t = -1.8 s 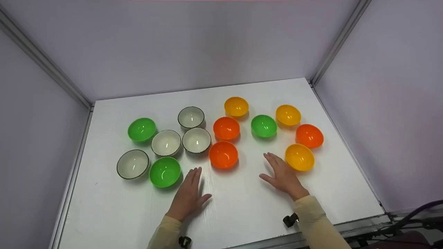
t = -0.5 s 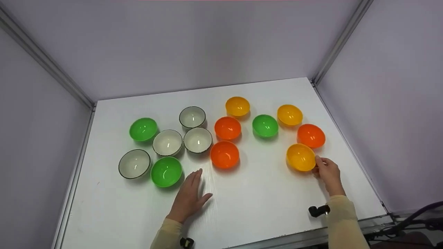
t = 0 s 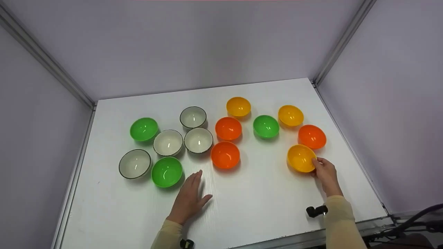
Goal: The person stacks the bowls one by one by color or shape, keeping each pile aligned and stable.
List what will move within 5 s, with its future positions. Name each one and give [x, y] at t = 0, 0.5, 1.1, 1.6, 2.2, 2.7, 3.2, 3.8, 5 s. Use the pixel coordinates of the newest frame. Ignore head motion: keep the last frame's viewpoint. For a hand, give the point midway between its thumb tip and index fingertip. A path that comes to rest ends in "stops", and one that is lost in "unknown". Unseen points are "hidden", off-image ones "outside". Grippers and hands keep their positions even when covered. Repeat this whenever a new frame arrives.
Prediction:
yellow plastic bowl: [302, 158] [294, 157] [279, 154] [278, 153] stops
left hand: [205, 184] [221, 183] [255, 170] [263, 158] [265, 156] [265, 155] [265, 156] [265, 156] [264, 162]
right hand: [313, 158] [304, 154] [290, 152] [288, 151] [286, 150] [286, 150] [286, 151] [286, 150] [302, 114]

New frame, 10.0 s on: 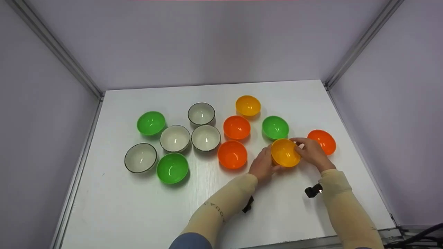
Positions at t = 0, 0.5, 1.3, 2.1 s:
left hand: [277, 155] [277, 155] [271, 163] [235, 172]
right hand: [291, 144] [291, 144] [293, 135] [266, 106]

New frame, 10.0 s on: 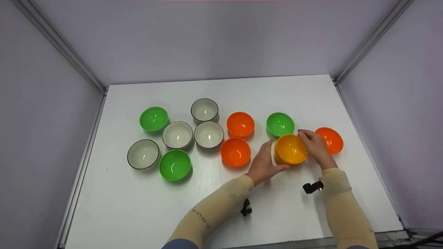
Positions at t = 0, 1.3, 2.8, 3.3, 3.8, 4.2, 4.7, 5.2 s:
left hand: [280, 152] [219, 158] [231, 160] stops
right hand: [298, 131] [258, 148] [249, 149] [249, 151] stops

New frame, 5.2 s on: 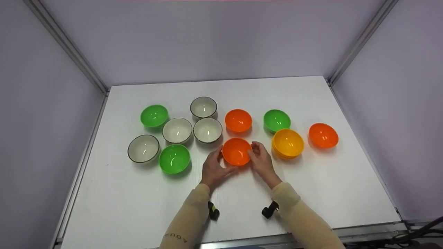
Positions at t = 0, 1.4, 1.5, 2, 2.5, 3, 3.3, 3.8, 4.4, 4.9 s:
orange plastic bowl: [323, 136] [323, 136] [323, 136] [323, 136] [323, 136] [324, 136] [325, 135] [322, 121] [287, 123] [265, 133]
right hand: [249, 146] [337, 124] [338, 127] [339, 133] [338, 137] [336, 138] [337, 136] [332, 121] [297, 117] [275, 125]

